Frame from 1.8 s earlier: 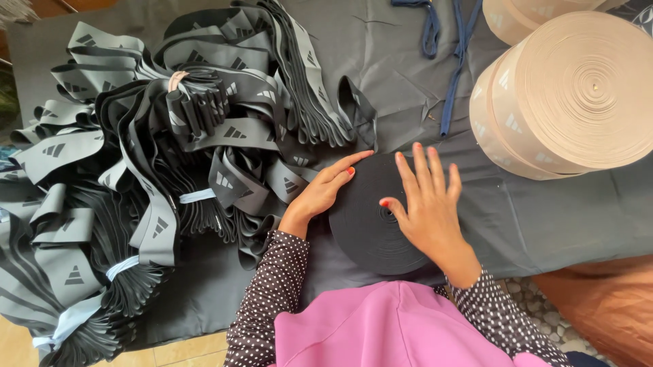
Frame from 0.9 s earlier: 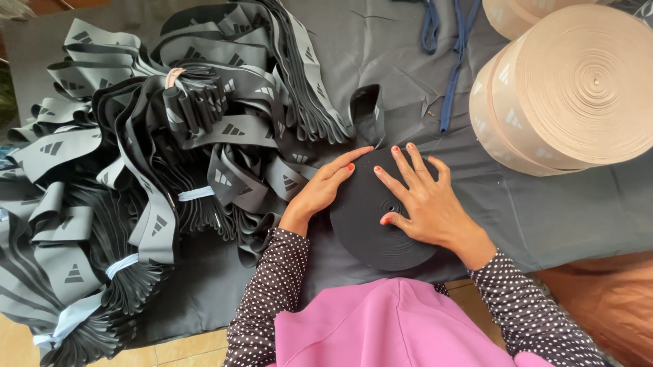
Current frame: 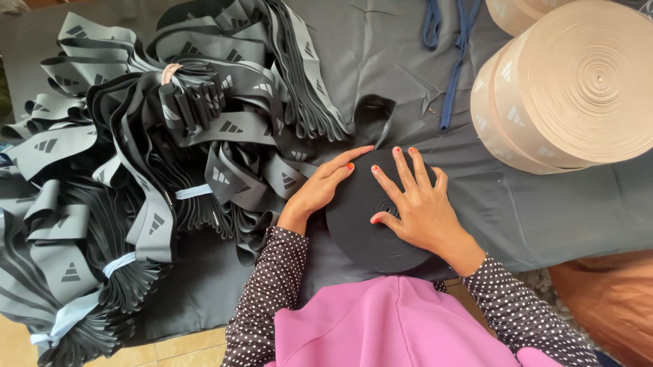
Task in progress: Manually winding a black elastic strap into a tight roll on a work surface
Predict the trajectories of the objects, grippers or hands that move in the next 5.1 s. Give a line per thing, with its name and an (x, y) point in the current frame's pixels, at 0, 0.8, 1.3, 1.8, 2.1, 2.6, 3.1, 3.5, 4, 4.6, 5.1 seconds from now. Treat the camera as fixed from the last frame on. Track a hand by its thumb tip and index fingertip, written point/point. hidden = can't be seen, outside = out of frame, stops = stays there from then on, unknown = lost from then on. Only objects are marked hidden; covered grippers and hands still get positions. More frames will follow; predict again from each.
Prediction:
right hand: (371, 220)/(375, 165) (381, 197)/(399, 154) (379, 198)/(385, 153) (376, 208)/(400, 162) (375, 210)/(391, 159) (379, 206)/(399, 160) (376, 209)/(381, 161) (359, 228)/(376, 173) (364, 241)/(361, 182) (360, 232)/(377, 174) (371, 236)/(373, 174)

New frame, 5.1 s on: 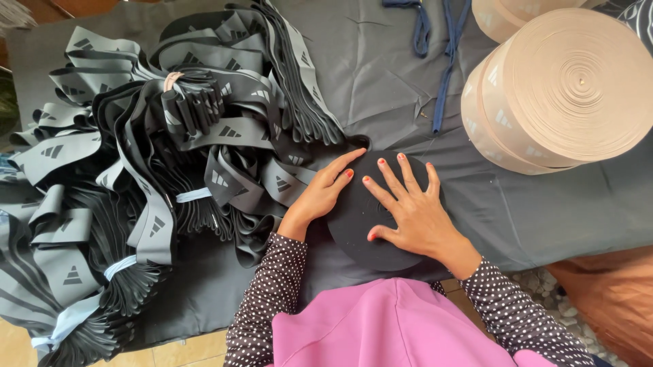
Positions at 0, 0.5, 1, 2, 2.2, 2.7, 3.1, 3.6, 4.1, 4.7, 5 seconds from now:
right hand: (367, 237)/(367, 176) (373, 208)/(384, 162) (379, 201)/(398, 154) (369, 212)/(387, 163) (370, 210)/(387, 163) (368, 213)/(370, 160) (367, 217)/(382, 162) (360, 233)/(368, 172) (366, 240)/(361, 176) (362, 226)/(372, 175) (359, 234)/(365, 177)

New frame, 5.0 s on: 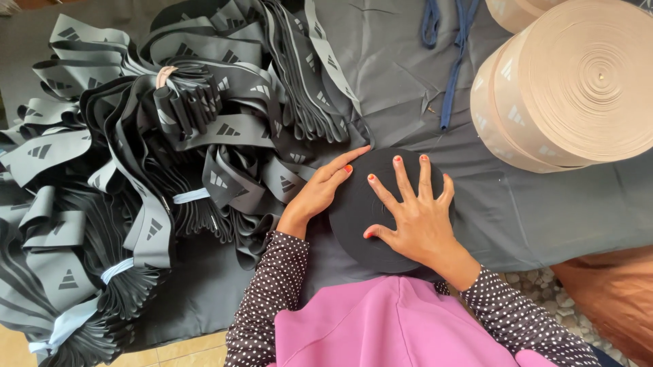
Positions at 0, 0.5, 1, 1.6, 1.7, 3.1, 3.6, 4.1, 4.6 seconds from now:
right hand: (363, 235)/(370, 177) (381, 211)/(394, 158) (378, 207)/(386, 157) (381, 197)/(400, 150) (380, 197)/(399, 152) (376, 214)/(376, 162) (377, 205)/(400, 154) (369, 224)/(376, 162) (380, 207)/(398, 159)

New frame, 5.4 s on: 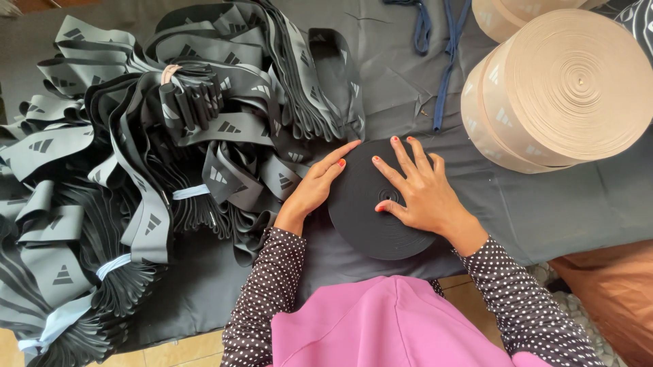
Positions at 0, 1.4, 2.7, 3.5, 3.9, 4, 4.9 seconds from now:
right hand: (374, 208)/(374, 156) (376, 217)/(370, 166) (370, 202)/(369, 160) (371, 206)/(371, 158) (360, 211)/(360, 165) (366, 204)/(373, 158) (366, 201)/(364, 160)

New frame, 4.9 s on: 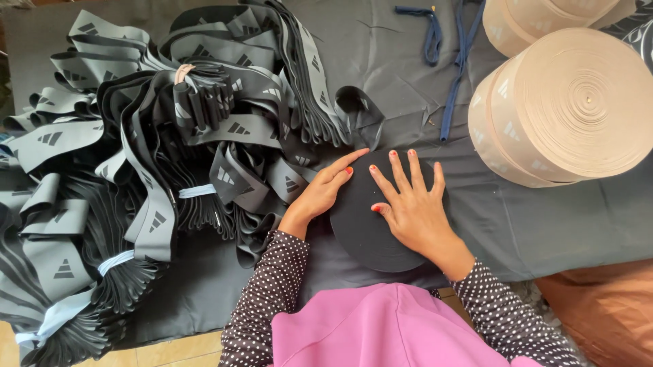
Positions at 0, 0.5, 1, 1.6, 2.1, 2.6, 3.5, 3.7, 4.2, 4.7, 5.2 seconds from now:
right hand: (372, 207)/(372, 167) (382, 202)/(392, 161) (375, 206)/(374, 163) (387, 196)/(398, 158) (370, 208)/(371, 164) (389, 200)/(407, 160) (385, 201)/(403, 159) (383, 203)/(400, 158) (381, 201)/(384, 157) (381, 201)/(398, 156) (374, 206)/(381, 161)

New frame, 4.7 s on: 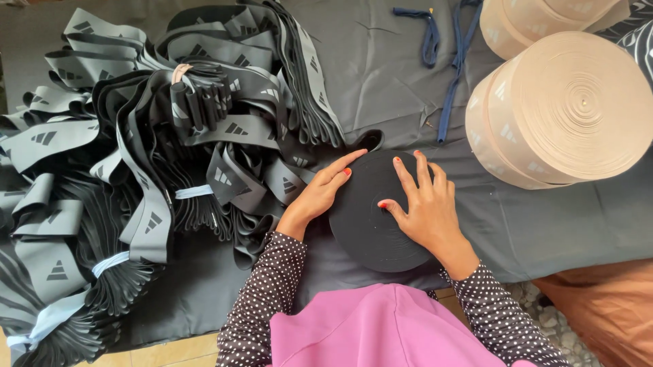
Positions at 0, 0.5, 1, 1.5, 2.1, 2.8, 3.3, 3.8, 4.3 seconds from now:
right hand: (379, 202)/(396, 157) (372, 207)/(378, 162) (383, 198)/(403, 158) (380, 195)/(381, 153) (378, 204)/(394, 161) (381, 201)/(382, 157) (384, 199)/(400, 156) (380, 197)/(390, 154) (364, 203)/(368, 158)

